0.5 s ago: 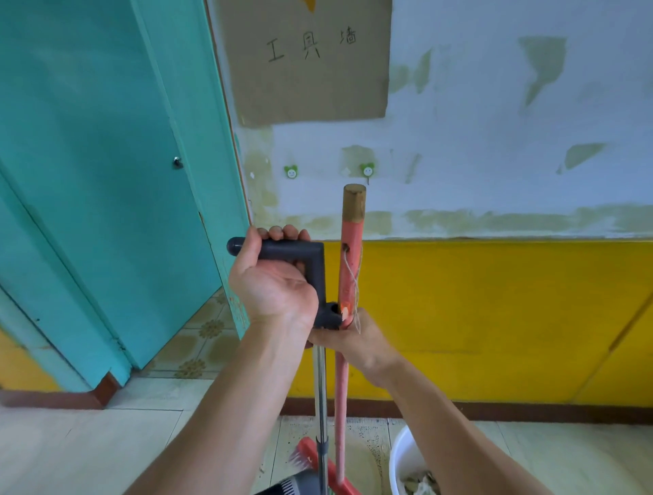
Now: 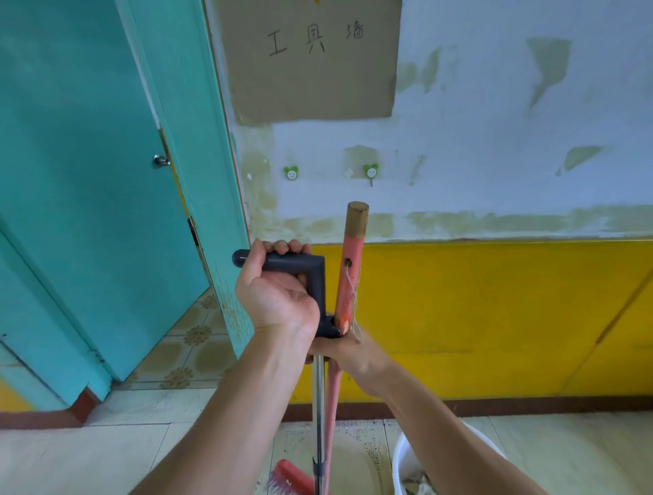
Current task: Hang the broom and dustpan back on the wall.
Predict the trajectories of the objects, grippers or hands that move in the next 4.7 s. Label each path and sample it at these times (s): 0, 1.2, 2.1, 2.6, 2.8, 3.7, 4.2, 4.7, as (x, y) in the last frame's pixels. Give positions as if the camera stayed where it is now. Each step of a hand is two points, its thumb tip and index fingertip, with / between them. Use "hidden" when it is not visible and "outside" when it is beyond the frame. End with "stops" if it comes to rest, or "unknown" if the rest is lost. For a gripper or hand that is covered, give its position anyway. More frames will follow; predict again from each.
red broom with pink handle: (334, 386) (319, 348) (322, 363) (315, 359) (308, 352) (287, 364) (308, 337) (344, 298)
dark dustpan with long metal handle: (318, 393) (293, 366) (295, 374) (286, 372) (280, 365) (266, 376) (310, 299) (328, 312)
left hand: (265, 241)/(277, 249) (249, 230)/(255, 240) (251, 241)/(262, 248) (249, 233)/(250, 244) (241, 230)/(243, 241) (243, 265)/(244, 274) (283, 265)/(287, 267) (301, 255)/(308, 254)
right hand: (300, 349)/(302, 350) (299, 254)/(287, 252) (295, 259)/(283, 268) (307, 250)/(288, 258) (293, 249)/(278, 258) (348, 274)/(336, 274) (370, 231)/(365, 233) (366, 202)/(364, 205)

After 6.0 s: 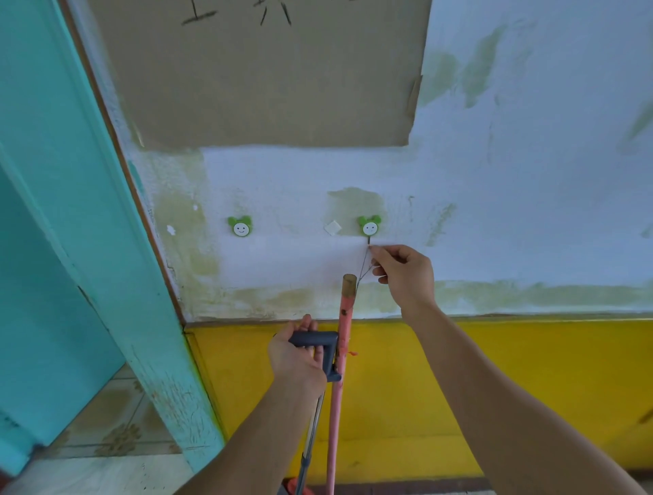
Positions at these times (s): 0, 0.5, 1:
red broom with pink handle: (336, 403) (340, 410) (356, 413)
dark dustpan with long metal handle: (315, 418) (320, 423) (339, 431)
left hand: (302, 321)/(309, 319) (310, 328)/(316, 325) (315, 335)/(326, 337)
right hand: (376, 247)/(373, 253) (367, 289)/(361, 289) (360, 327)/(352, 324)

